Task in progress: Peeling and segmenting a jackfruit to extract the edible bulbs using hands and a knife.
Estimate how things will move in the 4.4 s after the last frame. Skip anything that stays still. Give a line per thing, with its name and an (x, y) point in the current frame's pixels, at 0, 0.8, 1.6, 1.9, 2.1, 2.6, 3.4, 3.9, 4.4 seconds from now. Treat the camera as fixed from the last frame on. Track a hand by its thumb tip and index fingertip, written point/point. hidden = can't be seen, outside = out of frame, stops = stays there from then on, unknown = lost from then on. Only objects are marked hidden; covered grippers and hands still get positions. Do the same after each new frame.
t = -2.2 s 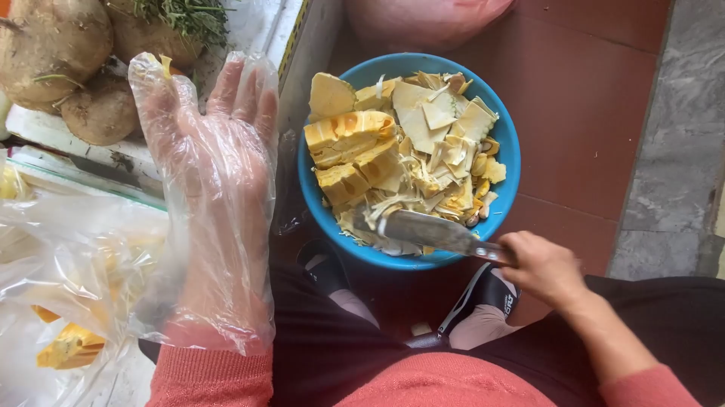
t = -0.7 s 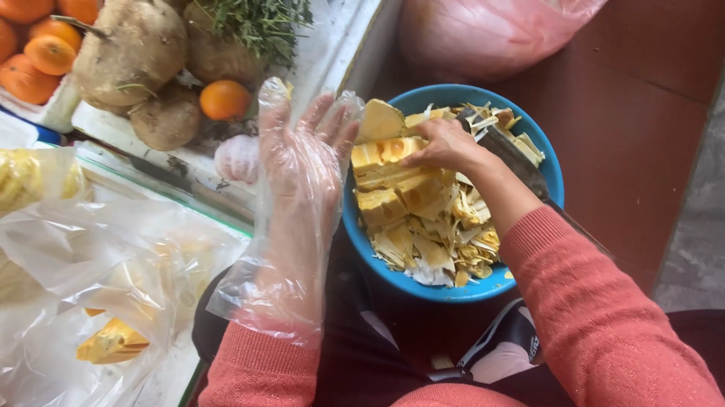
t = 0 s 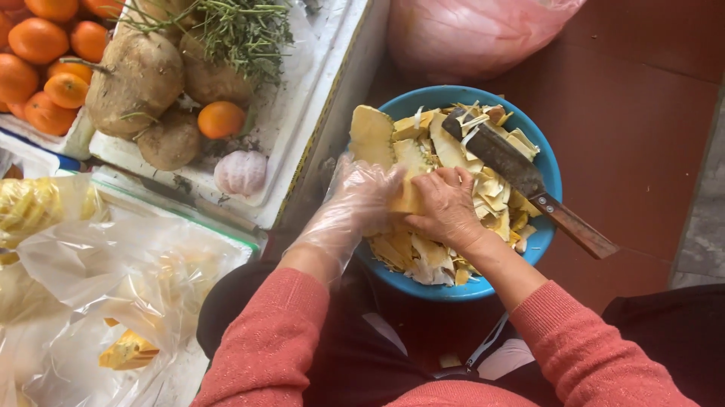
yellow jackfruit chunk: (406, 187) (462, 241) (428, 218) (413, 206) (398, 198) (377, 195) (372, 180) (449, 226) (446, 239)
small fibrous jackfruit piece: hidden hidden (462, 232) (463, 207) stops
left hand: (416, 191)/(405, 170) (428, 258)/(424, 211) (405, 208)/(401, 184) (396, 196)/(395, 175) (386, 188)/(386, 169) (349, 177)/(373, 159) (364, 177)/(361, 150) (466, 240)/(427, 184) (471, 261)/(445, 195)
right hand: (407, 220)/(413, 183) (446, 232)/(493, 159) (462, 224)/(483, 180) (472, 197)/(485, 176) (481, 212)/(481, 173) (472, 222)/(478, 157) (441, 259)/(435, 225) (441, 214)/(479, 115) (459, 222)/(467, 147)

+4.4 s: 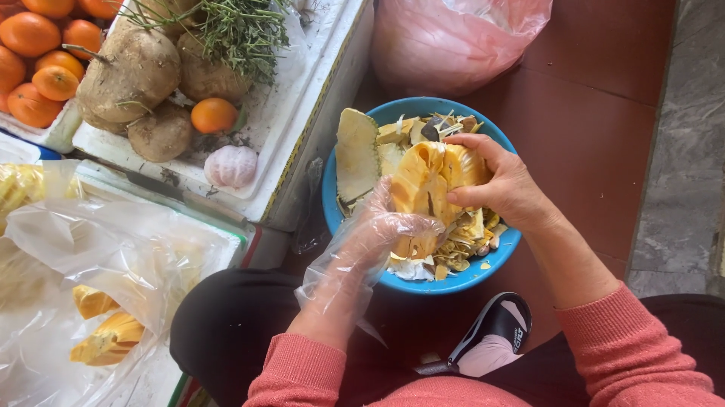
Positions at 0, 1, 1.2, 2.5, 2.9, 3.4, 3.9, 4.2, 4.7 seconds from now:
yellow jackfruit chunk: (431, 190) (330, 192) (346, 176) (376, 179) (322, 169) (331, 158) (359, 157) (391, 157) (407, 177)
thick jackfruit wedge: hidden (497, 168) (446, 137) hidden hidden (394, 162) stops
small blocky jackfruit segment: hidden hidden hidden hidden (431, 166) (447, 157) hidden hidden hidden
left hand: (450, 235)/(425, 182) (297, 192)/(332, 150) (318, 172)/(343, 144) (355, 142)/(380, 135) (289, 168)/(324, 152) (316, 152)/(329, 141) (354, 148)/(370, 150) (347, 145)/(391, 131) (368, 140)/(412, 135)
right hand: (438, 206)/(444, 139) (509, 178)/(507, 141) (459, 149)/(461, 106) (418, 200)/(414, 153) (451, 168)/(446, 140) (448, 164)/(459, 138) (389, 193)/(403, 124) (393, 194)/(411, 131) (418, 189)/(415, 154)

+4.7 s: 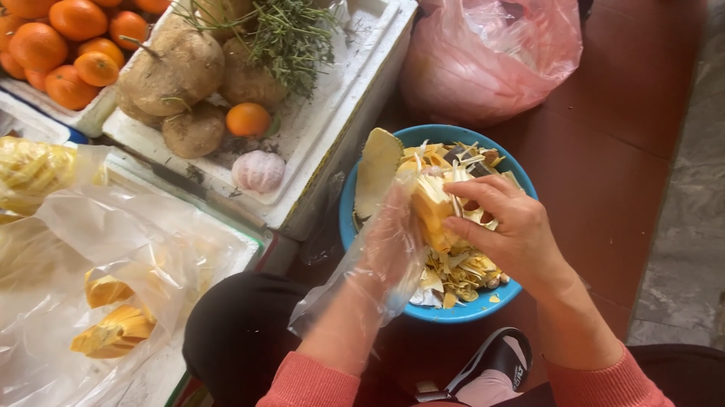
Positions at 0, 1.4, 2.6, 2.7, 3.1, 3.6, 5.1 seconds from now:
yellow jackfruit chunk: (436, 209) (470, 255) (457, 261) (457, 261) (458, 259) (460, 255) (462, 273)
left hand: (407, 170)/(445, 170) (453, 269)/(487, 234) (453, 283)/(460, 238) (452, 285)/(465, 244) (472, 281)/(467, 241) (496, 281)/(490, 233) (467, 296)/(481, 264)
right hand: (444, 222)/(446, 188) (491, 248)/(490, 237) (483, 266)/(487, 267) (483, 267)/(486, 270) (485, 260)/(487, 271) (500, 257)/(497, 254) (478, 282)/(480, 272)

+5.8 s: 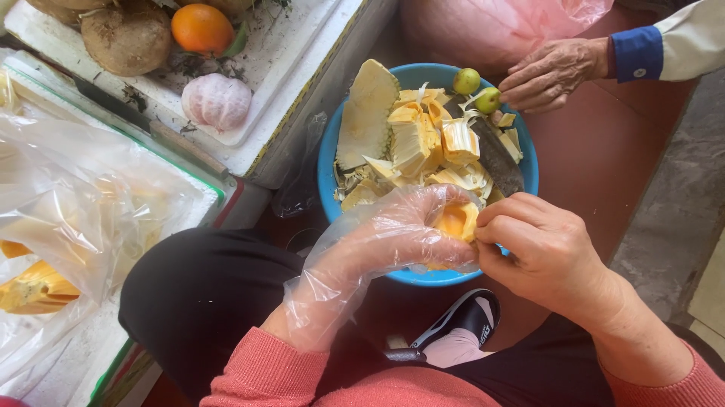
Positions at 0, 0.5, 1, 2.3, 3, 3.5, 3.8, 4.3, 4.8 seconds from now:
yellow jackfruit chunk: (457, 224) (461, 225) (470, 236) (481, 212) (460, 183) (452, 176) (453, 179) (454, 185) (451, 184)
left hand: (471, 253)/(476, 214) (472, 258)/(481, 205) (454, 276)/(494, 212) (472, 220)/(505, 184) (471, 219)/(408, 125) (471, 208)/(396, 111) (477, 204)/(408, 105) (469, 204)/(439, 119) (463, 201)/(441, 116)
right hand: (489, 228)/(487, 243) (494, 235)/(497, 239) (547, 215)/(560, 206) (499, 210)/(497, 208) (506, 232)/(509, 229) (493, 203)/(499, 203) (474, 196)/(488, 195) (479, 192)/(483, 204) (474, 191)/(479, 200)

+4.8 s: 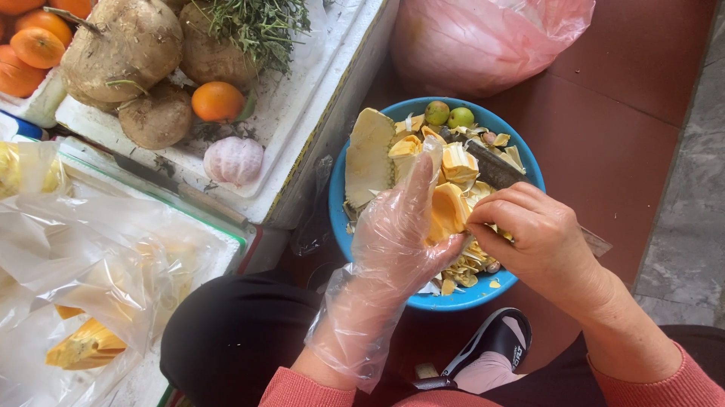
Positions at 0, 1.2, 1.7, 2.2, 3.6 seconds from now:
left hand: (463, 227)/(426, 154) (471, 227)/(400, 144) (468, 222)/(401, 142) (453, 230)/(429, 151) unknown

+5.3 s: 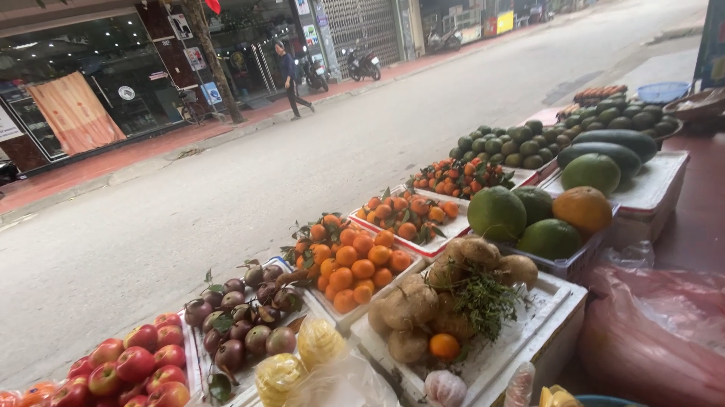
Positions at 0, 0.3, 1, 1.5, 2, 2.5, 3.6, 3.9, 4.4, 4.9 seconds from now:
yellow jackfruit chunk: hidden hidden hidden (544, 359) outside outside outside outside outside outside

